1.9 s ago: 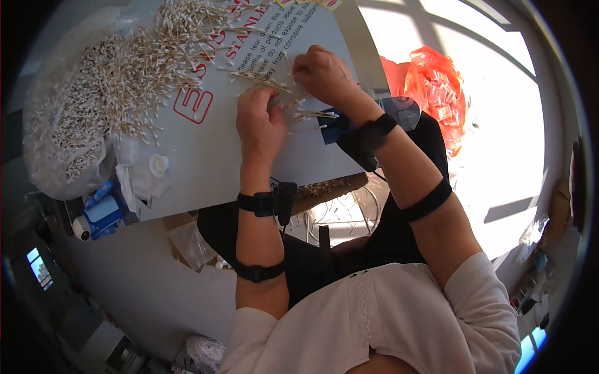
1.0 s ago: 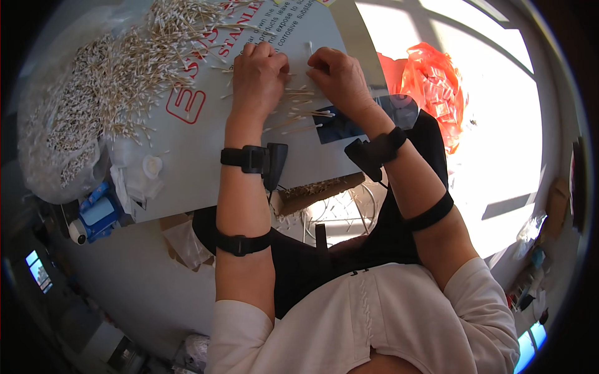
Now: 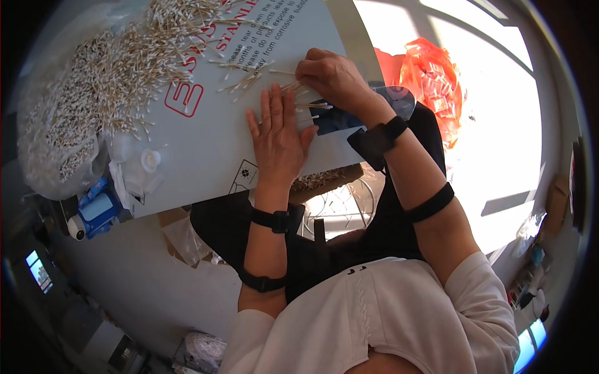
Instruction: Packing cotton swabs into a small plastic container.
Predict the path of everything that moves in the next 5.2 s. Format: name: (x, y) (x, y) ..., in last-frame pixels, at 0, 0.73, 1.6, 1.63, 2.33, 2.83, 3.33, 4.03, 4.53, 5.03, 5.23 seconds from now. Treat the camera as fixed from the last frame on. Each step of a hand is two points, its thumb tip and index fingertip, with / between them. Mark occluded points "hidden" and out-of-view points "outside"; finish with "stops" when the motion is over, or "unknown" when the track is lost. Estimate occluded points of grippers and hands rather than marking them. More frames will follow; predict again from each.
bunch of cotton swabs: (298, 101) (306, 101) (303, 98) (303, 98) (311, 101) (313, 106) (307, 108) (309, 112) (318, 114) stops
left hand: (311, 128)/(288, 90) (310, 109)/(283, 72) (291, 92)/(296, 73) (291, 92)/(297, 74) (319, 120)/(304, 79) (320, 125)/(303, 85) (280, 102)/(256, 79) (308, 117)/(285, 82) (288, 97)/(270, 78) (277, 97)/(273, 88) (254, 88)/(250, 78)
right hand: (306, 80)/(306, 77) (335, 95)/(328, 81) (321, 108)/(319, 103) (322, 106)/(319, 103) (323, 110)/(327, 109) (339, 84)/(332, 73) (331, 86)/(327, 68) (345, 84)/(334, 69) (344, 88)/(335, 71) (350, 87)/(337, 72) (349, 87)/(336, 73)

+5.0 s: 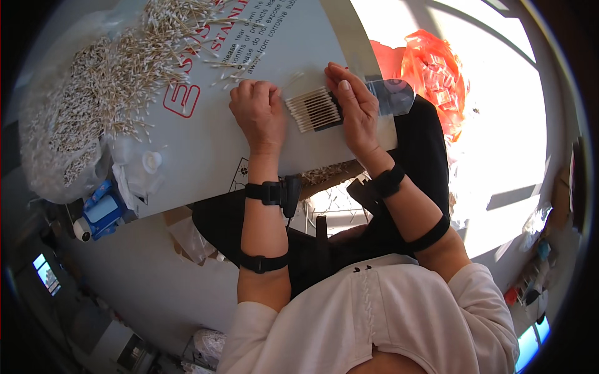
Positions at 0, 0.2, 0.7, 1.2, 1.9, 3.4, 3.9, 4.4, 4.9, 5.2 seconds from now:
left hand: (274, 94)/(269, 85) (250, 86)/(245, 76) (262, 77)/(260, 70) (277, 93)/(275, 80) (275, 78)/(274, 60) unknown
right hand: (345, 81)/(333, 66) (345, 80)/(331, 67) (344, 81)/(330, 69) (348, 82)/(334, 70) (329, 71)/(323, 57) (339, 121)/(338, 119) (335, 124)/(339, 122) (338, 117)/(339, 117) (338, 113)/(337, 109) (336, 111)/(335, 108)

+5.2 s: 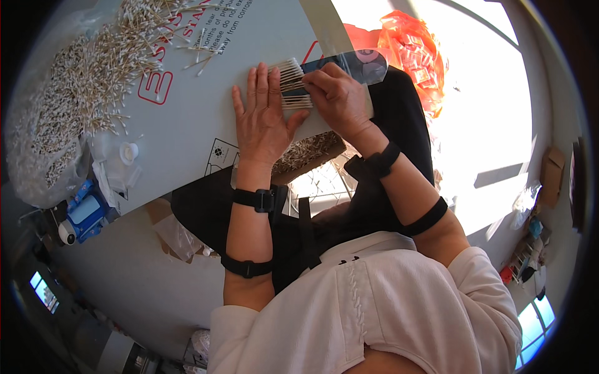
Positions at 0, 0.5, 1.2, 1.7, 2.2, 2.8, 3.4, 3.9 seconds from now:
bunch of cotton swabs: (287, 85) (288, 87) (289, 90) (291, 92) (290, 91) (293, 89) (316, 78) (319, 77)
pair of cotton swabs: hidden hidden (281, 64) (267, 59) (269, 54) stops
right hand: (308, 86)/(308, 82) (307, 79)/(305, 77) (299, 69)/(297, 66) (288, 54)/(290, 49) (308, 82)/(305, 61) (309, 68)/(301, 52) (344, 54)/(339, 48) (337, 75)/(339, 74)

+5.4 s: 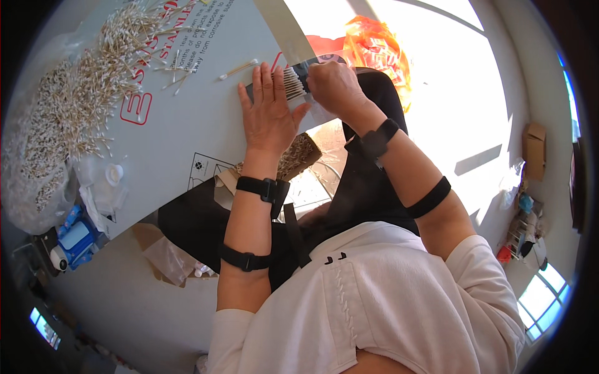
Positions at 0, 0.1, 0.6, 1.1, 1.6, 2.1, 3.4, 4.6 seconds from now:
bunch of cotton swabs: (290, 84) (288, 85) (290, 86) (292, 81) (297, 79) stops
small clear plastic pouch: (332, 63) (336, 64) hidden hidden hidden hidden (325, 72) (322, 72)
right hand: (311, 80)/(314, 80) (305, 83)/(307, 82) (288, 80)/(296, 77) (303, 75)/(305, 71) (309, 73)/(317, 74) (305, 71)/(315, 72) (320, 102)/(318, 98) (311, 62)/(310, 65)

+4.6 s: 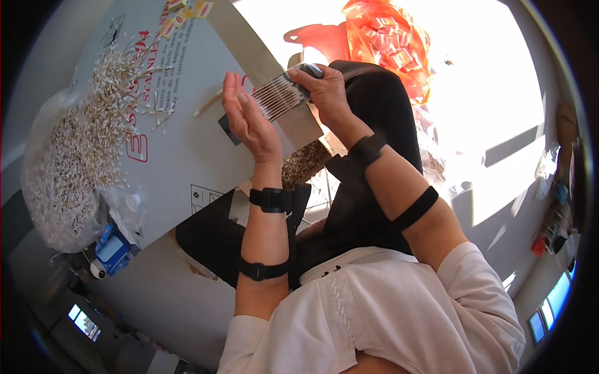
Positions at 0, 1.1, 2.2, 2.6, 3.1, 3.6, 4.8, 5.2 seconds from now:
bunch of cotton swabs: (277, 96) (285, 92) (288, 90) (288, 95) (286, 99) (285, 86) (285, 92) (284, 93)
yellow paper label: hidden hidden hidden (171, 28) (167, 33) (255, 88) (271, 104) (268, 103)
left hand: (239, 94)/(231, 75) (249, 103)/(234, 79) (308, 107)/(266, 77) (182, 82)/(175, 75) (169, 37)/(160, 36) (254, 96)/(246, 69) (259, 105)/(258, 112) (258, 101)/(257, 109)
right hand: (289, 71)/(290, 74) (304, 67)/(300, 76) (294, 74)/(293, 77) (329, 63)/(316, 78) (324, 69)/(312, 85) (284, 114)/(292, 92) (293, 78)/(295, 76) (294, 78)/(294, 76)

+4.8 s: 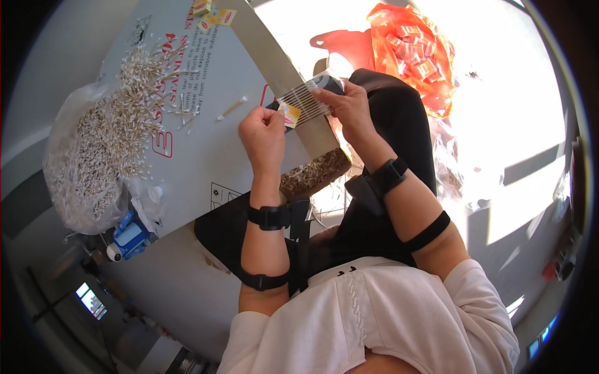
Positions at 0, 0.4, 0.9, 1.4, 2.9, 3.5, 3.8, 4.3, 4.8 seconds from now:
yellow paper label: (290, 114) (287, 113) (289, 110) (302, 103) stops
pair of cotton swabs: (232, 108) (232, 108) (232, 108) (232, 108) (250, 142) (238, 147) stops
single cotton swab: hidden hidden hidden hidden hidden (206, 123) (202, 135) (246, 167) hidden
left hand: (279, 113)/(278, 120) (278, 109)/(277, 117) (281, 106)/(279, 112) (292, 99)/(280, 96) (252, 142)/(246, 143) (205, 132)/(199, 133) (207, 144)/(198, 142) (237, 174)/(234, 175) (196, 124)/(186, 119)
right hand: (312, 89)/(314, 87) (313, 89)/(314, 87) (315, 88)/(313, 89) (315, 85)/(314, 87) (262, 138)/(255, 133) (258, 137)/(255, 135) stops

